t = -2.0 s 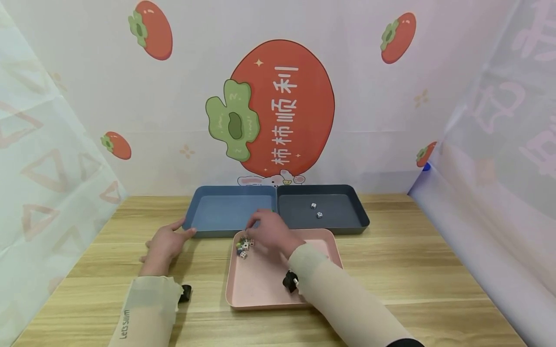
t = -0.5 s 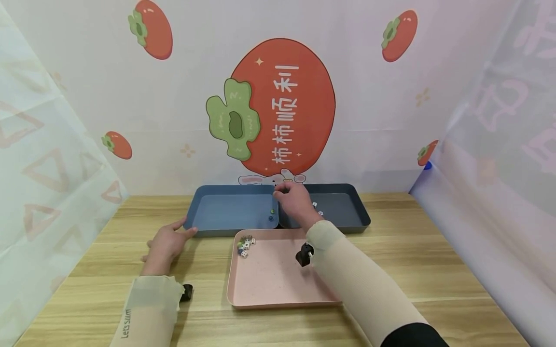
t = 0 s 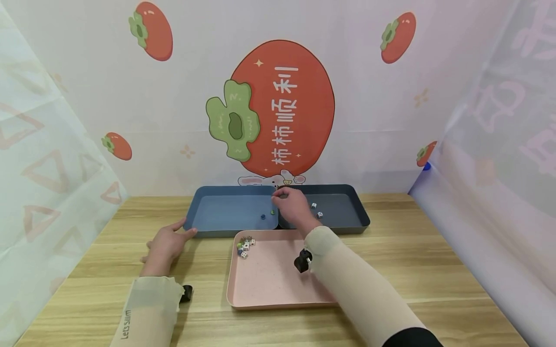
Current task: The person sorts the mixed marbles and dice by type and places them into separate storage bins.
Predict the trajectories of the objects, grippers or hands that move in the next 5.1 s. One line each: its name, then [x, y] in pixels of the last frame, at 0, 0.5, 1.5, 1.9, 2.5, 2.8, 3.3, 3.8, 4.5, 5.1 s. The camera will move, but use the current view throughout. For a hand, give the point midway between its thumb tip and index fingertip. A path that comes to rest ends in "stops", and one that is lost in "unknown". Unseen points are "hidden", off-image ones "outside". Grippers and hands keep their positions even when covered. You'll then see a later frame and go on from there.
yellow-green glass marble: [239, 246] [239, 246] [239, 246] [240, 245] [239, 244] [238, 241] [237, 241] [238, 240] [252, 214] [271, 198]
right hand: [271, 198] [253, 216] [236, 248] [236, 248] [235, 246] [235, 244] [236, 244] [237, 242] [250, 217] [270, 199]

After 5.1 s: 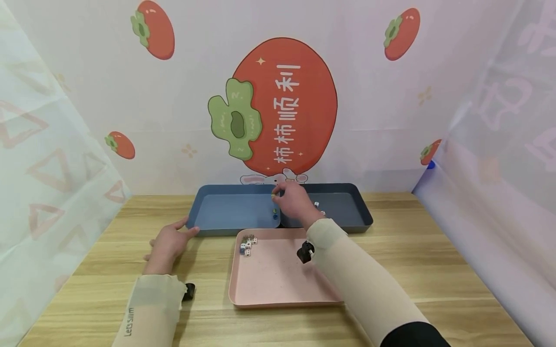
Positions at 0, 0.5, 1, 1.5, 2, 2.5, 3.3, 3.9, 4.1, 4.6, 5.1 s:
yellow-green glass marble: [273, 197] [274, 211] stops
small white die: [248, 253] [248, 253] [248, 253] [248, 253] [248, 253] [247, 253] hidden hidden hidden [260, 252] [275, 206]
right hand: [272, 198] [272, 196] [270, 197] [258, 209] [248, 248] [249, 255] [255, 256] [261, 253] [262, 254] [263, 255] [273, 208]

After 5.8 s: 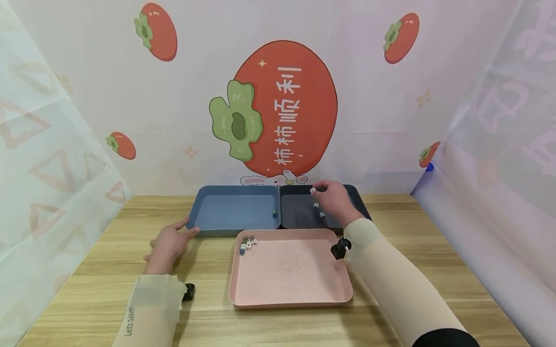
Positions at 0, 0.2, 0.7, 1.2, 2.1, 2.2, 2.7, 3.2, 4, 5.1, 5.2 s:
small white die: [313, 191] [315, 190] [315, 191] [296, 220] stops
dark clear glass marble: [251, 237] [251, 237] [251, 237] [251, 237] [251, 237] [251, 237] [251, 237] [251, 238] [250, 237] [277, 199] [279, 199]
right hand: [312, 191] [315, 190] [317, 185] [315, 184] [274, 206] [267, 215] [253, 237] [252, 239] [252, 240] [271, 201] [272, 201]

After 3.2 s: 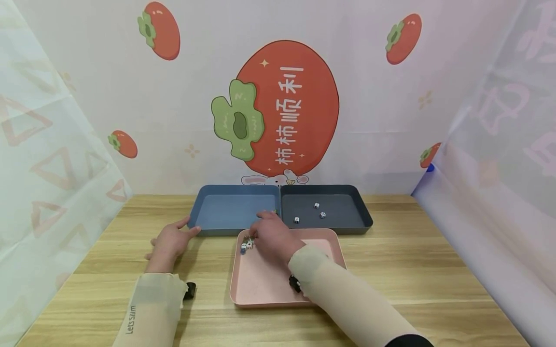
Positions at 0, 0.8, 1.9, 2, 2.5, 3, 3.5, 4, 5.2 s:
dark clear glass marble: [252, 237] [251, 237] [279, 198] [280, 199] [281, 198] [277, 224] stops
right hand: [253, 238] [253, 240] [272, 200] [273, 200] [275, 199] [275, 198] [271, 194] [249, 229] [242, 254]

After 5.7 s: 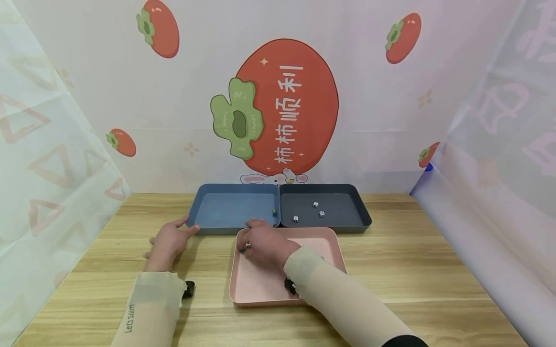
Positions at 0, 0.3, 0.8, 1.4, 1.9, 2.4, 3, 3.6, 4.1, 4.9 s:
blue glass marble: [242, 250] [243, 251] [243, 250] [243, 237] [267, 209] [274, 202] [275, 220] [275, 220] hidden hidden
right hand: [242, 254] [243, 256] [242, 256] [240, 240] [266, 209] [272, 202] [273, 201] [268, 201] [254, 213] [259, 242]

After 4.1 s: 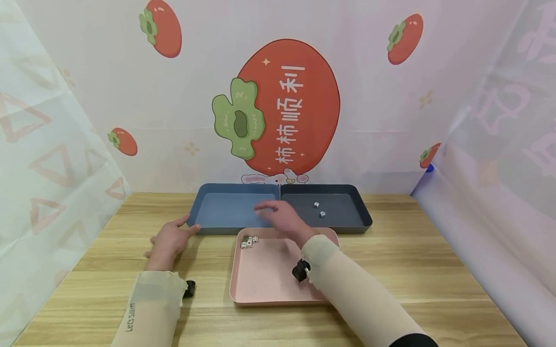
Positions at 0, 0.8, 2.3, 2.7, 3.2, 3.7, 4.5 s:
small white die: [255, 239] [259, 242] [262, 228] [292, 207] [311, 197] [312, 196] [305, 216]
right hand: [255, 213] [260, 242] [261, 231] [291, 209] [312, 198] [312, 195] [303, 184]

